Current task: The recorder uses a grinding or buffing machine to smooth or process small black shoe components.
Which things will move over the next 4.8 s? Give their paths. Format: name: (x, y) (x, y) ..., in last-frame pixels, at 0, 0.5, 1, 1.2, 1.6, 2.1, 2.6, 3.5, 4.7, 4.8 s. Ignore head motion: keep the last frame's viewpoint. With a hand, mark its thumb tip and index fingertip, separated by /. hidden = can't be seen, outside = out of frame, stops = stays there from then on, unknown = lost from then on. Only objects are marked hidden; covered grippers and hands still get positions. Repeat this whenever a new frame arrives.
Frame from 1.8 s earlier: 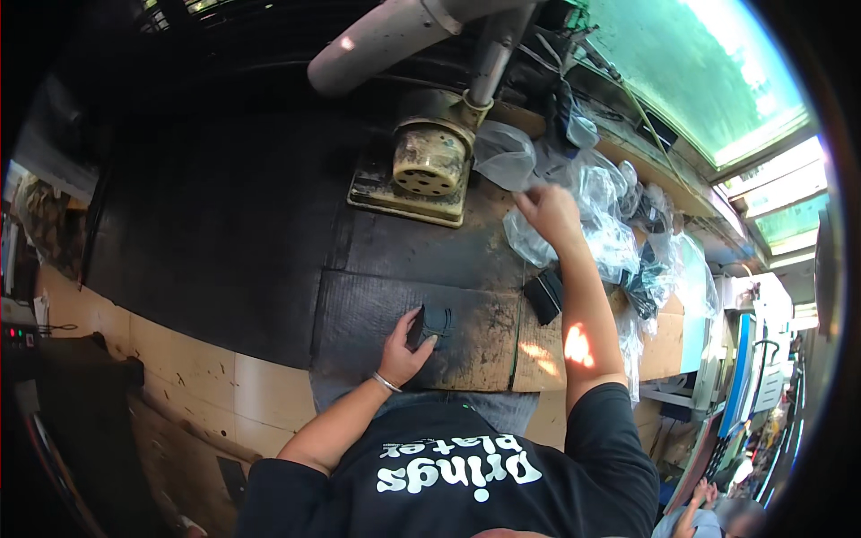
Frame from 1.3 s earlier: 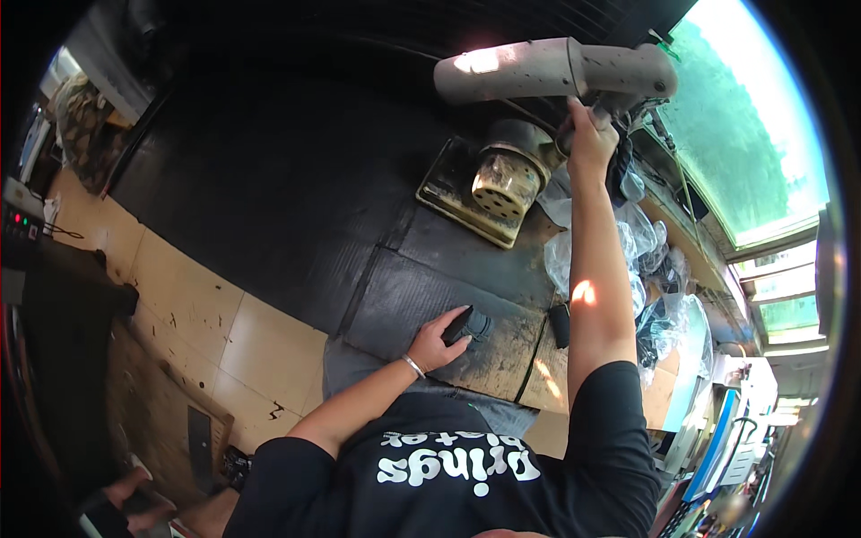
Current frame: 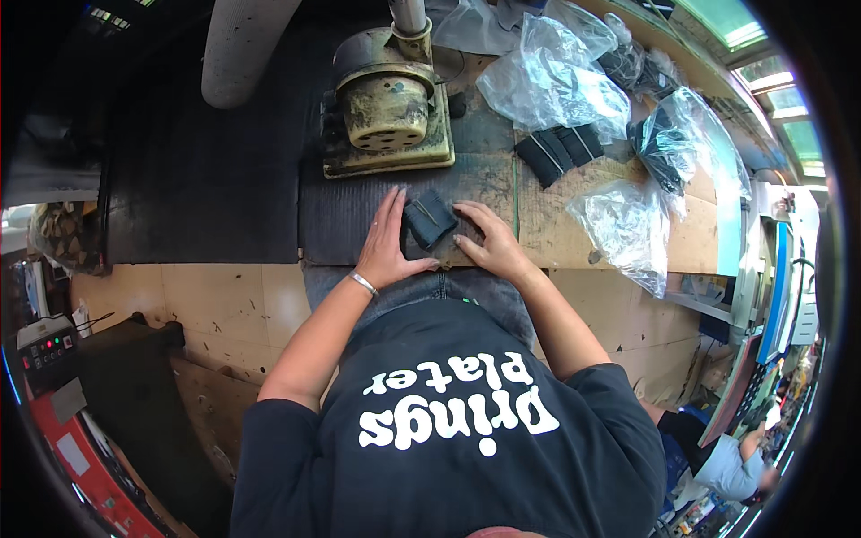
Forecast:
stack of black shoe pieces: (429, 219) (422, 222) (453, 217) (453, 218) (463, 207) (467, 211) (449, 195) (448, 211) (450, 217) (449, 209)
thin rubber band: (428, 214) (423, 214) (456, 215) (455, 217) (461, 215) (469, 211) (482, 199) hidden hidden hidden
left hand: (431, 262)/(409, 194) (435, 244)/(405, 197) (436, 259)/(426, 209) (446, 236)/(452, 175) (464, 229)/(450, 189) (465, 237)/(453, 187) (461, 219)/(427, 177) (444, 236)/(440, 185) (443, 239)/(449, 187) (445, 232)/(446, 178)
right hand: (459, 237)/(458, 207) (437, 219)/(444, 214) (485, 202)/(478, 187) (482, 208)/(478, 195) (461, 223)/(470, 214) (476, 210)/(478, 215) (489, 200)/(487, 201) (504, 155)/(510, 137) (464, 186)/(474, 184) (473, 177)/(476, 172)

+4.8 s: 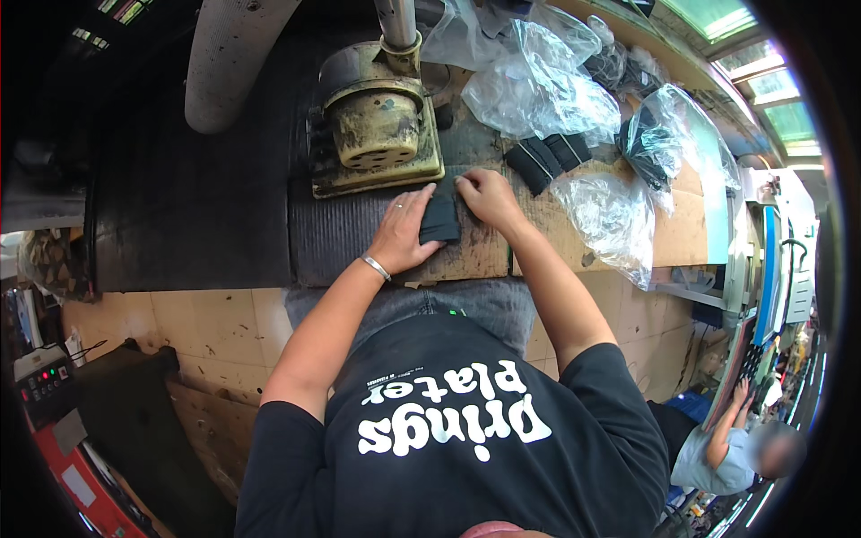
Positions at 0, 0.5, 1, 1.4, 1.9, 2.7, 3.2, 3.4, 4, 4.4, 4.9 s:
stack of black shoe pieces: (440, 219) (436, 210) (438, 208) (440, 212) (388, 242) (386, 235) (386, 227) (384, 222) (344, 217) (321, 199) (247, 112)
right hand: (463, 186)/(464, 181) (449, 234)/(454, 185) (450, 229)/(450, 193) (448, 231)/(452, 201) (400, 260)/(390, 228) (401, 249)/(388, 207) (398, 250)/(384, 203) (390, 235)/(385, 185) (362, 234)/(381, 173) (339, 220)/(358, 161) (384, 254)/(379, 218)

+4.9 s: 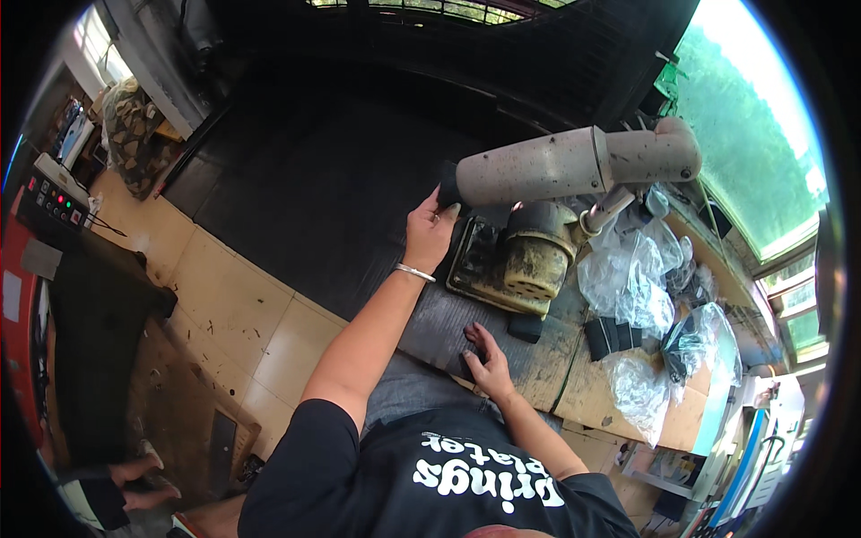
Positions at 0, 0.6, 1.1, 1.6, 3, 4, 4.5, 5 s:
stack of black shoe pieces: (448, 186) (457, 179) (445, 174) (453, 182) (467, 202) (478, 210) (473, 207) (453, 200)
left hand: (455, 205)/(457, 186) (468, 198)/(461, 171) (450, 197)/(441, 168) (462, 206)/(454, 176) (475, 217)/(468, 188) (476, 228)/(469, 196) (473, 224)/(468, 196) (456, 223)/(443, 188)

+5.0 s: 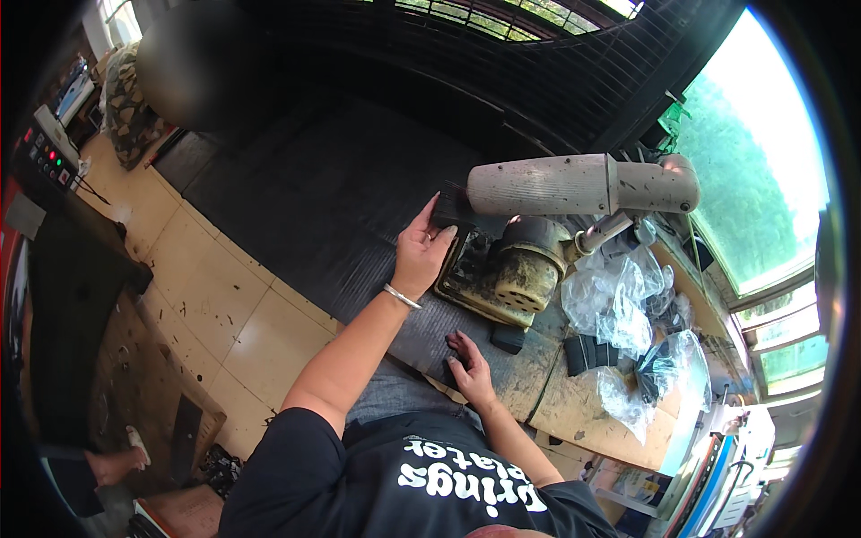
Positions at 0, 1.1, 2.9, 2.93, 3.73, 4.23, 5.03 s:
stack of black shoe pieces: (453, 208) (437, 259) (432, 305) stops
stack of black shoe pieces: (507, 339) (507, 339) (488, 362) (489, 363) (491, 356) (485, 352) (445, 274)
left hand: (453, 231)/(444, 195) (433, 273)/(434, 250) (468, 365)/(490, 340) (470, 365)/(491, 340) (474, 366)/(488, 336) (475, 368)/(475, 326) (443, 295)/(447, 289)

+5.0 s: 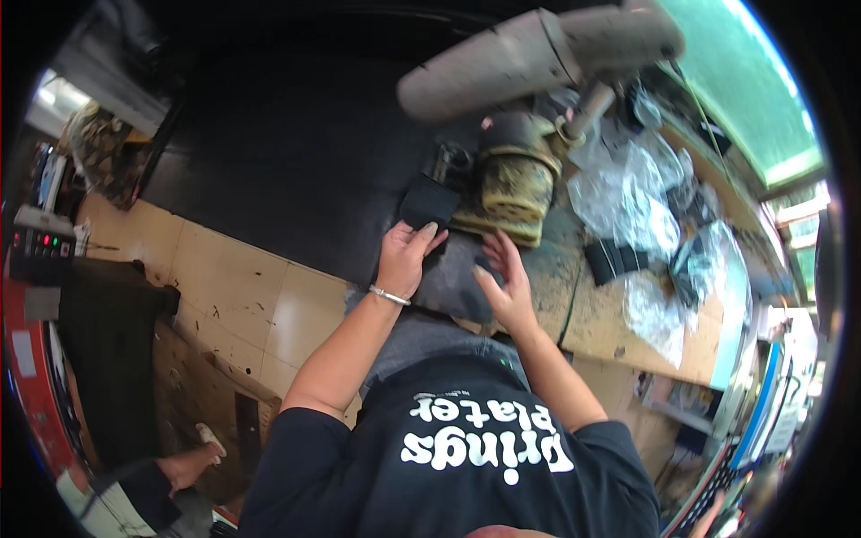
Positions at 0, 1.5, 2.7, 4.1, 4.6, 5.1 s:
stack of black shoe pieces: (429, 203) (391, 103) (397, 119) (417, 140) (391, 111) (388, 120)
left hand: (432, 225)/(436, 218) (411, 128)/(412, 121) (421, 142)/(421, 145) (439, 160)/(440, 149) (413, 132)/(413, 134) (410, 144)/(411, 141)
right hand: (477, 274)/(499, 232) (492, 293)/(498, 263) stops

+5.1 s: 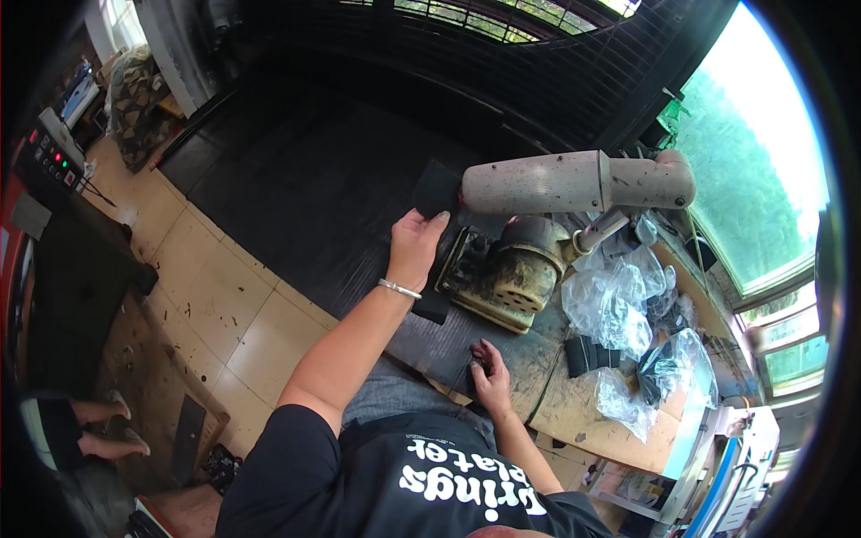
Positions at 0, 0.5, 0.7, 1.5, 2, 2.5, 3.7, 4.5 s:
stack of black shoe pieces: (430, 308) (430, 308) (430, 308) (440, 315) (523, 348) (525, 343) (529, 347) (536, 367)
stack of black shoe pieces: (436, 190) (441, 308) (431, 335) (434, 319) hidden hidden hidden hidden
left hand: (445, 215)/(445, 212) (440, 328)/(445, 320) (428, 353)/(434, 342) (423, 337)/(438, 296) (490, 362)/(509, 327) (482, 360)/(485, 316) (486, 359)/(495, 308) (482, 374)/(502, 343)
right hand: (474, 365)/(483, 341) (453, 337)/(474, 301) (439, 352)/(453, 319) (440, 338)/(458, 310) (503, 367)/(527, 328) (506, 372)/(539, 336) (506, 362)/(533, 318) (550, 339)/(557, 332)

